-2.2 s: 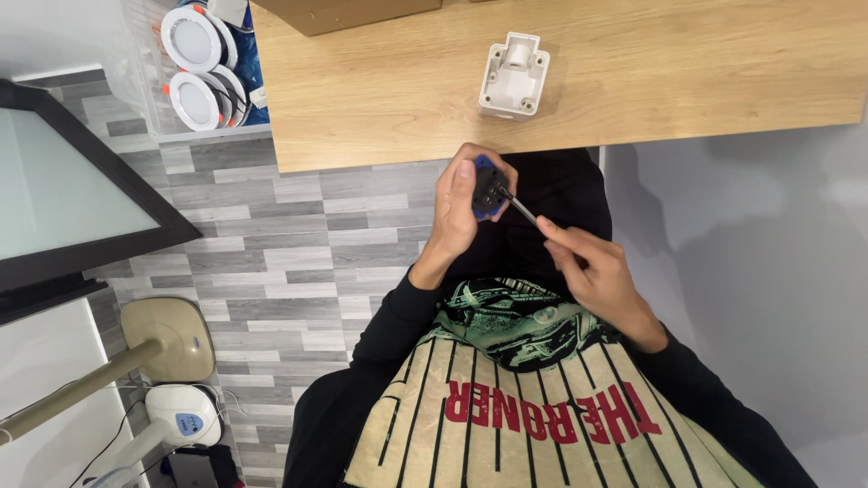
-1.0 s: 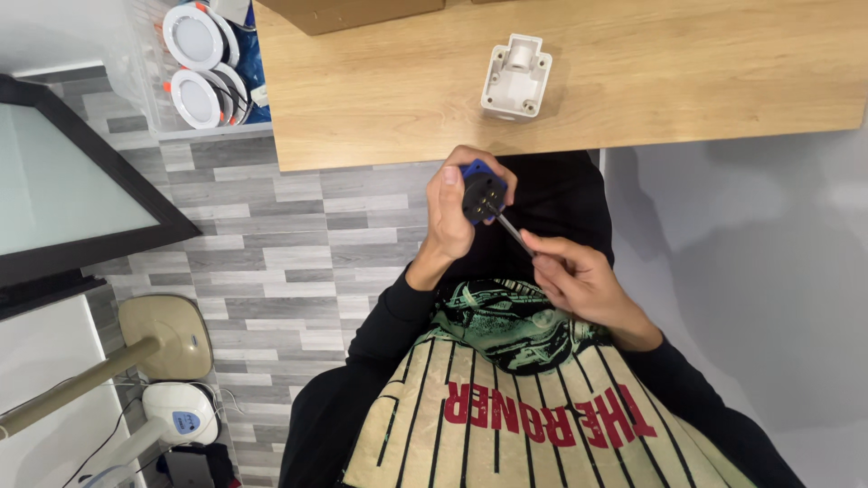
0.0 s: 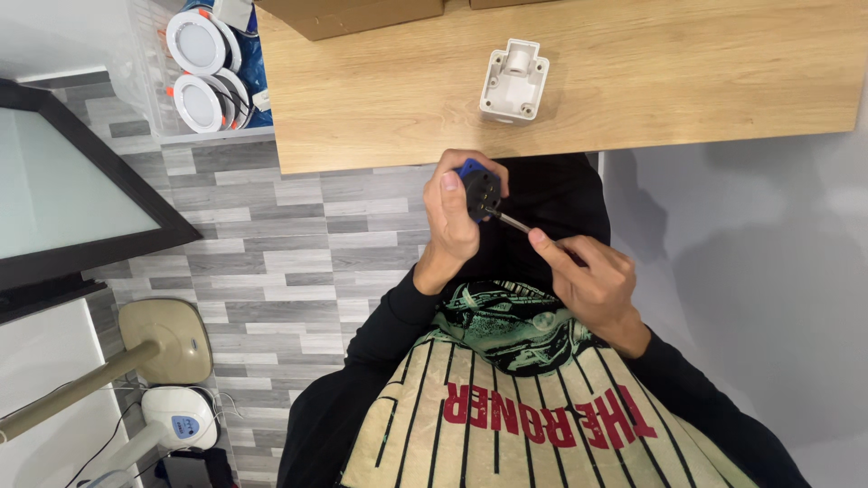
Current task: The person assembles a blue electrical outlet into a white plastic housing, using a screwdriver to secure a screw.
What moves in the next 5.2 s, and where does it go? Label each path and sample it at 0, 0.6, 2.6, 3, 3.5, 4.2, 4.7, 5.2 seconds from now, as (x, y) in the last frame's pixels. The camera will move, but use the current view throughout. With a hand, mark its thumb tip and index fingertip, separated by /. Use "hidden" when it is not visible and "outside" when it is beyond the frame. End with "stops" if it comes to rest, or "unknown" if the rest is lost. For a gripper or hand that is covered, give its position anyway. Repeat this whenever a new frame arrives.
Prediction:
blue electrical outlet with flip lid: (480, 191) (439, 190) hidden hidden hidden outside hidden hidden
orange-handled screwdriver: (542, 239) (564, 242) outside stops
left hand: (447, 170)/(493, 168) (392, 168)/(456, 165) unknown
right hand: (564, 243)/(532, 234) (581, 259)/(570, 227) unknown

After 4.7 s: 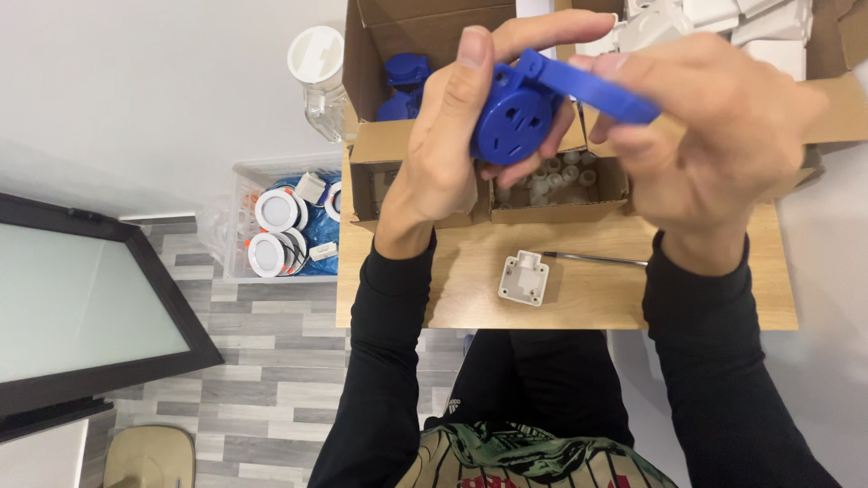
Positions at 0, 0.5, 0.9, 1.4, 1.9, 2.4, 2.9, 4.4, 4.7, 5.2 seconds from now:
blue electrical outlet with flip lid: (518, 119) (510, 148) (509, 131) (542, 136) (554, 124) (561, 119) (550, 137) (563, 128) (559, 129) hidden
left hand: (478, 37)/(601, 22) (495, 95)/(606, 21) (558, 140)/(564, 14) (575, 134)/(574, 52) (579, 147)/(554, 37) (584, 154)/(554, 52) (544, 158)/(552, 33) (582, 172)/(578, 68) (581, 168)/(576, 64) (516, 87)/outside
right hand: (626, 126)/(609, 64) (537, 180)/(582, 124) (558, 181)/(610, 90) (597, 107)/(618, 55) (614, 88)/(631, 89) (623, 105)/(662, 36) (613, 138)/(646, 105) (640, 112)/(648, 108) (634, 111)/(645, 112) (566, 109)/(603, 43)

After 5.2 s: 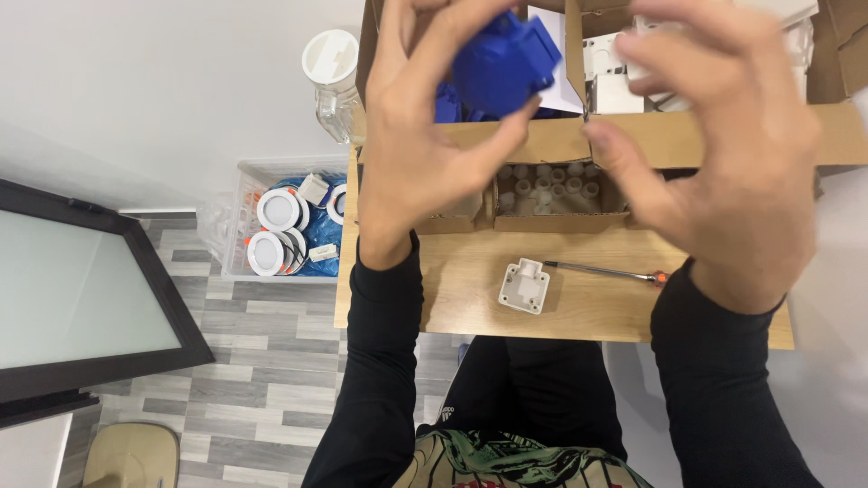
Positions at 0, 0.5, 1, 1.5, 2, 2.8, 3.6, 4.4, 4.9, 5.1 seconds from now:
blue electrical outlet with flip lid: hidden (468, 30) (497, 61) stops
white plastic housing: (523, 286) (534, 258) (545, 229) (556, 200) (627, 182) (624, 212) (628, 202) (625, 208) stops
left hand: (530, 92)/outside (490, 51)/outside (484, 40)/outside (558, 111)/(556, 50) (610, 248)/(635, 80) (574, 264)/(640, 101) (587, 249)/(623, 105) (605, 249)/(616, 108) stops
right hand: (578, 114)/(619, 51) (497, 327)/(476, 289) (518, 286)/(487, 274) (557, 249)/(559, 182) (574, 247)/(676, 150) (565, 253)/(637, 204) (573, 224)/(611, 207) (569, 219)/(603, 206) (571, 215)/(606, 205) (573, 214)/(605, 203)

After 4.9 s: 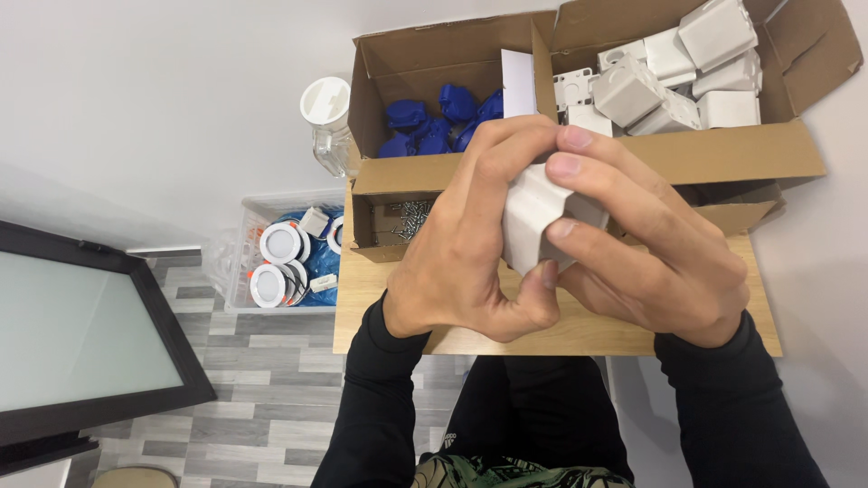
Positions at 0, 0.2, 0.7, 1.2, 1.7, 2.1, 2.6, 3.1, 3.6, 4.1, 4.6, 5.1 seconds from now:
white plastic housing: (552, 218) (552, 217) (551, 213) (555, 209) (548, 209) (547, 201) (550, 201) (535, 207) (528, 201) (532, 198) (540, 187) (555, 204)
left hand: (561, 260)/(557, 141) (559, 256)/(558, 138) (556, 251)/(555, 134) (553, 249)/(561, 131) (550, 247)/(557, 133) (538, 235)/(557, 123) (521, 231)/(570, 123) (495, 234)/(557, 127) (489, 230)/(545, 123) (496, 227)/(544, 121) (501, 223)/(530, 106) (562, 248)/(534, 176)
right hand: (534, 231)/(559, 219) (536, 229)/(558, 218) (552, 218)/(554, 217) (548, 221)/(555, 210) (532, 228)/(549, 210) (513, 233)/(551, 195) (648, 239)/(701, 240) (666, 230)/(670, 216) (627, 205)/(644, 202) (597, 213)/(626, 209) (620, 215)/(627, 190) (549, 286)/(675, 183)

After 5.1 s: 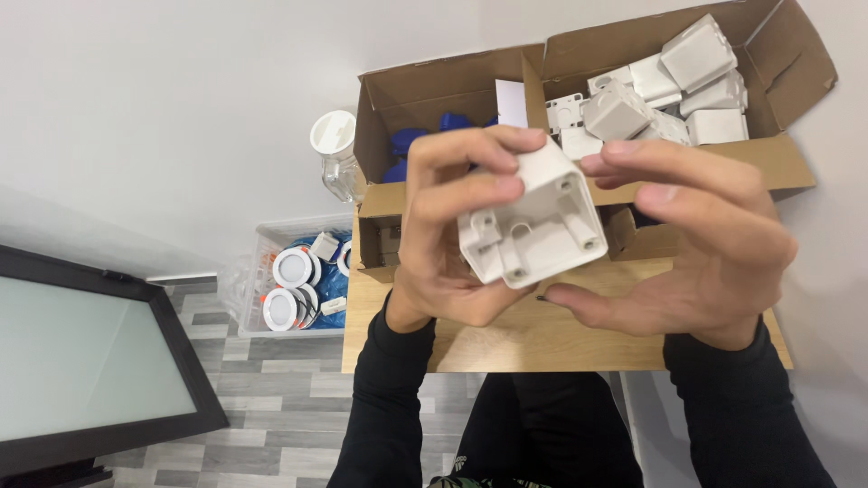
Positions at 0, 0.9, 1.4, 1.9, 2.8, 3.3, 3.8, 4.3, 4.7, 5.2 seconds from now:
white plastic housing: (533, 217) (544, 239) (536, 243) (533, 240) (538, 249) (542, 251) (540, 254) stops
left hand: (544, 257)/(511, 192) (568, 256)/(560, 271) (559, 257)/(543, 275) (549, 256)/(536, 274) (533, 284)/(513, 269) (527, 289)/(509, 270) (533, 282)/(515, 274) (528, 287)/(514, 281) stops
right hand: (541, 296)/(645, 195) (520, 290)/(601, 221) (506, 291)/(593, 228) (514, 293)/(583, 230) (520, 310)/(574, 235) (521, 322)/(578, 238) (521, 318)/(573, 239) (516, 323)/(580, 246) (509, 308)/(559, 249) (515, 319)/(586, 257)

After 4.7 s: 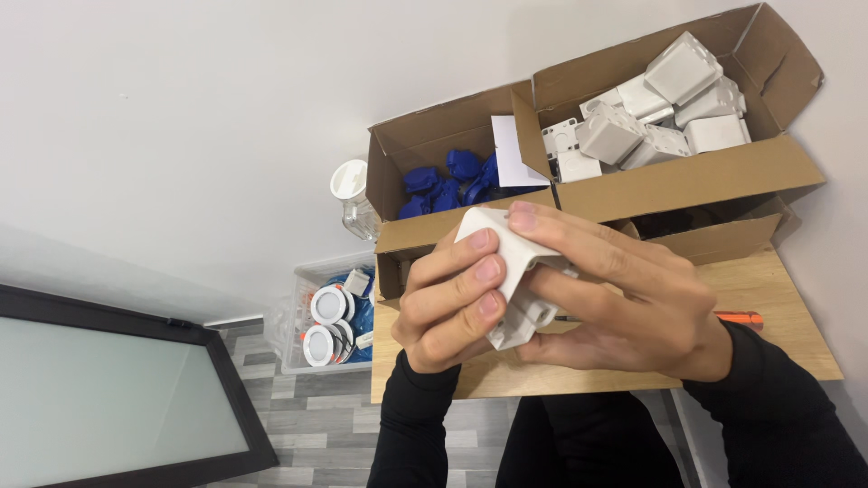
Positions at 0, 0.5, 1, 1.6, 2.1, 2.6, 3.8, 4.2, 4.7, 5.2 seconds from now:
white plastic housing: (513, 277) (513, 278) (514, 275) (513, 279) (516, 284) (524, 279) (526, 281) (515, 245) (492, 171) (516, 162)
left hand: (514, 297)/(492, 298) (512, 303)/(492, 300) (512, 299)/(492, 296) (521, 289)/(493, 300) (521, 286)/(495, 301) (524, 300)/(506, 293) (529, 296)/(509, 293) (533, 287)/(474, 231) (529, 192)/(459, 146) (538, 183)/(496, 129)
right hand: (493, 323)/(527, 266) (498, 333)/(545, 271) (496, 327)/(542, 268) (497, 335)/(542, 274) (502, 340)/(540, 280) (510, 338)/(549, 273) (518, 347)/(551, 272) (611, 299)/(652, 255) (762, 209)/(710, 196) (570, 186)/(552, 93)

